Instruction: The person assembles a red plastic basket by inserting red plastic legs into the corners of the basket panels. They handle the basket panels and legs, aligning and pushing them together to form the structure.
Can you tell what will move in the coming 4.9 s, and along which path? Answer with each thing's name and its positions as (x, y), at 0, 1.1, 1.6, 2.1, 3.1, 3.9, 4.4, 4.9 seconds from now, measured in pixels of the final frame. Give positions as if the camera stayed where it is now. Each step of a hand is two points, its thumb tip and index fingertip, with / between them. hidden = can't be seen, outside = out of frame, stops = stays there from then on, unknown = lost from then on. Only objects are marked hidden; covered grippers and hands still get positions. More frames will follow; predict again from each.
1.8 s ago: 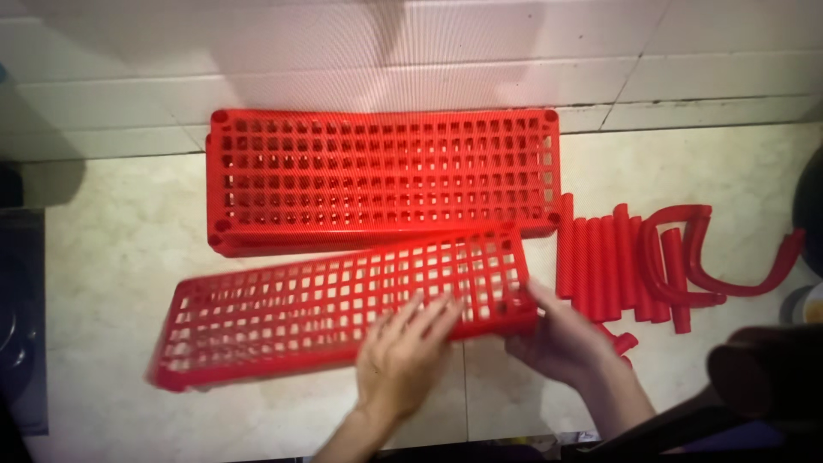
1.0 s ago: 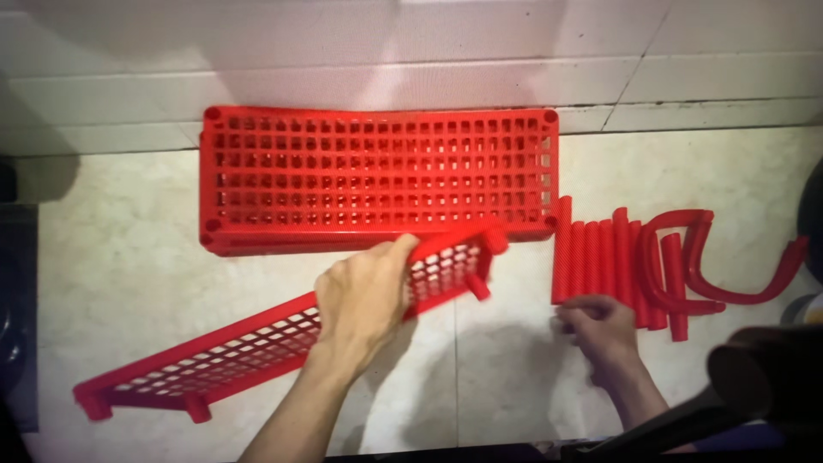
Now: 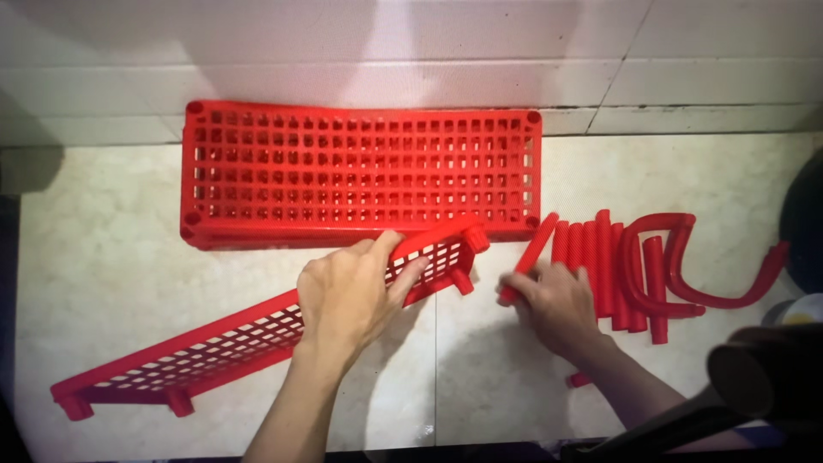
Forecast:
red plastic lattice panel: (280, 332) (313, 337) (310, 340) (308, 343) (305, 343) (297, 315) (289, 316) (282, 321)
red plastic leg tube: (530, 258) (547, 307) (544, 329) (539, 319) (540, 317) (531, 305) (530, 307) (530, 318)
left hand: (425, 264)/(399, 240) (442, 267)/(448, 253) (434, 278)/(447, 261) (436, 273)/(446, 254) (434, 275)/(441, 257) (427, 258)/(428, 234) (398, 259)/(405, 257) (401, 258)/(407, 257)
right hand: (509, 298)/(505, 281) (514, 272)/(533, 258) (526, 265)/(501, 286) (511, 270)/(521, 274) (515, 274)/(520, 272) (502, 276)/(522, 272) (506, 283)/(515, 288) (501, 299)/(504, 306)

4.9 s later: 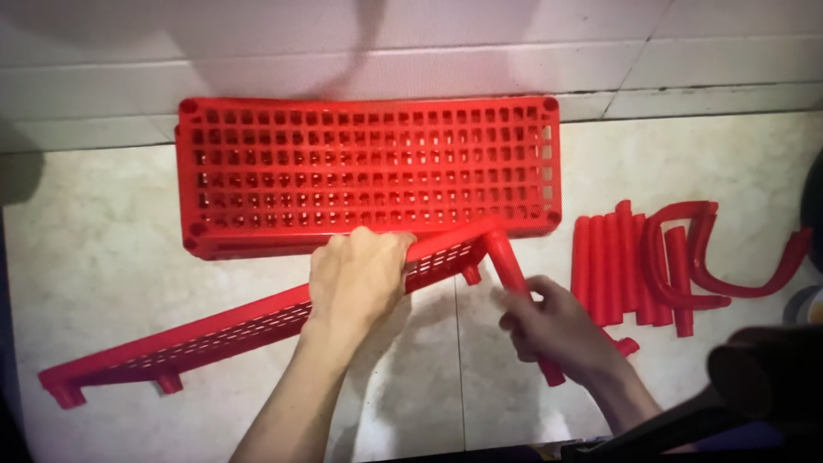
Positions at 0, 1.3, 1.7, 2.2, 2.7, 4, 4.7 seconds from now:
left hand: (396, 252)/(402, 251) (403, 255)/(415, 244) (400, 258)/(419, 239) (404, 252)/(414, 243) stops
right hand: (498, 291)/(501, 299) (519, 269)/(503, 289) (503, 282)/(514, 285) (514, 271)/(497, 291) (496, 282)/(522, 273) (514, 269)/(502, 292) (516, 270)/(501, 288)

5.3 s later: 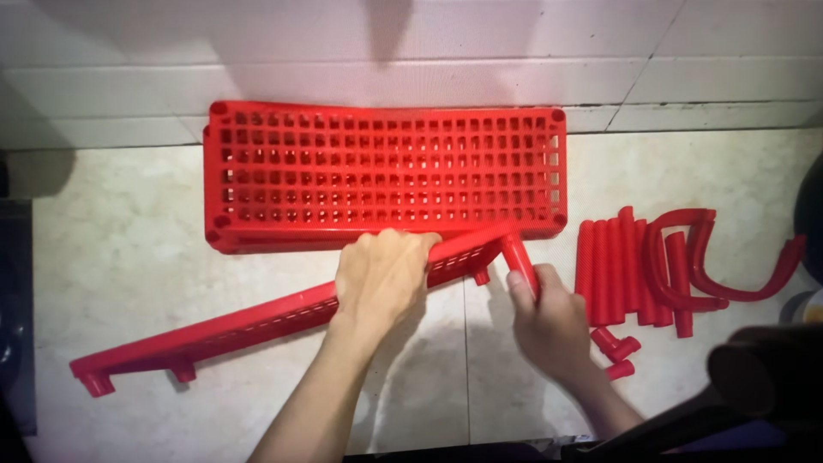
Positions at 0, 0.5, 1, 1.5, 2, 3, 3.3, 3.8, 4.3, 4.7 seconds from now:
right hand: (512, 273)/(522, 276) (515, 270)/(506, 281) (517, 276)/(512, 281) (509, 285)/(516, 285) (522, 275)/(500, 289) (522, 270)/(504, 294) (516, 277)/(508, 292) (518, 277)/(512, 291) (510, 283)/(516, 292) (517, 275)/(518, 284)

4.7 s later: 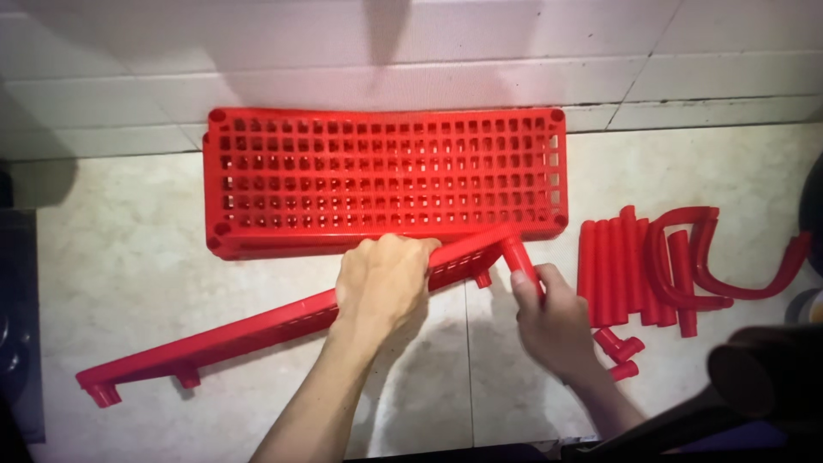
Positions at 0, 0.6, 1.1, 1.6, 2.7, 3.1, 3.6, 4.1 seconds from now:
right hand: (519, 272)/(520, 281) (519, 274)/(513, 295) (521, 277)/(523, 290) (519, 275)/(511, 299) (512, 281)/(514, 291) (523, 277)/(518, 290) (530, 269)/(502, 296) (510, 281)/(523, 279)

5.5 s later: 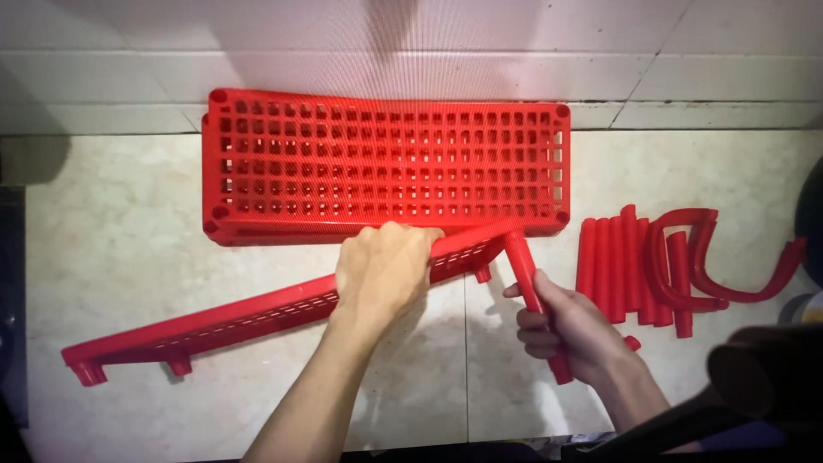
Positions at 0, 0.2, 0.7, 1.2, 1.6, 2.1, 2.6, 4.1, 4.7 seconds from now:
left hand: (421, 250)/(436, 240) (418, 252)/(431, 243) (422, 252)/(432, 244) (418, 258)/(434, 246) (416, 256)/(434, 243) (429, 268)/(435, 247) (454, 266)/(432, 251) (456, 254)/(484, 226) (450, 253)/(480, 220)
right hand: (536, 269)/(507, 293) (513, 286)/(526, 289) (532, 277)/(512, 293) (518, 286)/(523, 294) (525, 280)/(524, 289) (542, 273)/(510, 301) (519, 282)/(530, 278) (542, 275)/(512, 304) (532, 276)/(502, 300)

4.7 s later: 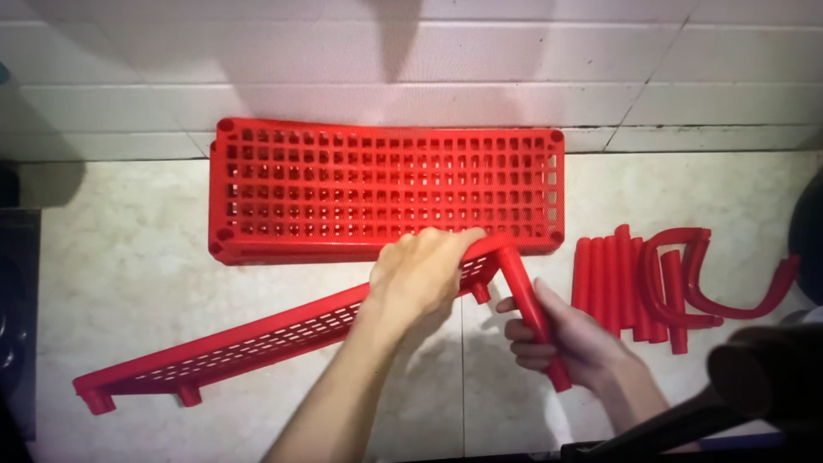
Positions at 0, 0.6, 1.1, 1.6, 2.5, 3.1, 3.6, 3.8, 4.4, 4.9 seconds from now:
red plastic lattice panel: (301, 327) (300, 329) (302, 302) (347, 246) (359, 260) (309, 285) (306, 289) (307, 289) (308, 281) (310, 283)
red plastic leg tube: (536, 320) (531, 313) (527, 314) (536, 313) (525, 336) (516, 308) (513, 303) (515, 302) (515, 300) (520, 292)
red plastic leg tube: (581, 287) (581, 287) (581, 287) (581, 287) (581, 287) (581, 287) (555, 290) (566, 276) (562, 266) (547, 270)
left hand: (450, 265)/(479, 232) (412, 288)/(419, 253) (394, 267)/(414, 238) (414, 260)/(410, 249) (438, 348)/(412, 307) (445, 298)/(434, 315) (449, 301)/(434, 315) (446, 301)/(435, 312) (476, 362)/(441, 308) (478, 363)/(447, 312)
right hand: (532, 287)/(503, 311) (521, 296)/(508, 309) (527, 309)/(504, 303) (537, 338)/(522, 308) (514, 356)/(502, 331) (525, 328)/(511, 314) (546, 314)/(579, 293) (552, 280)/(559, 281) (547, 270)/(538, 275) (530, 281)/(521, 277)

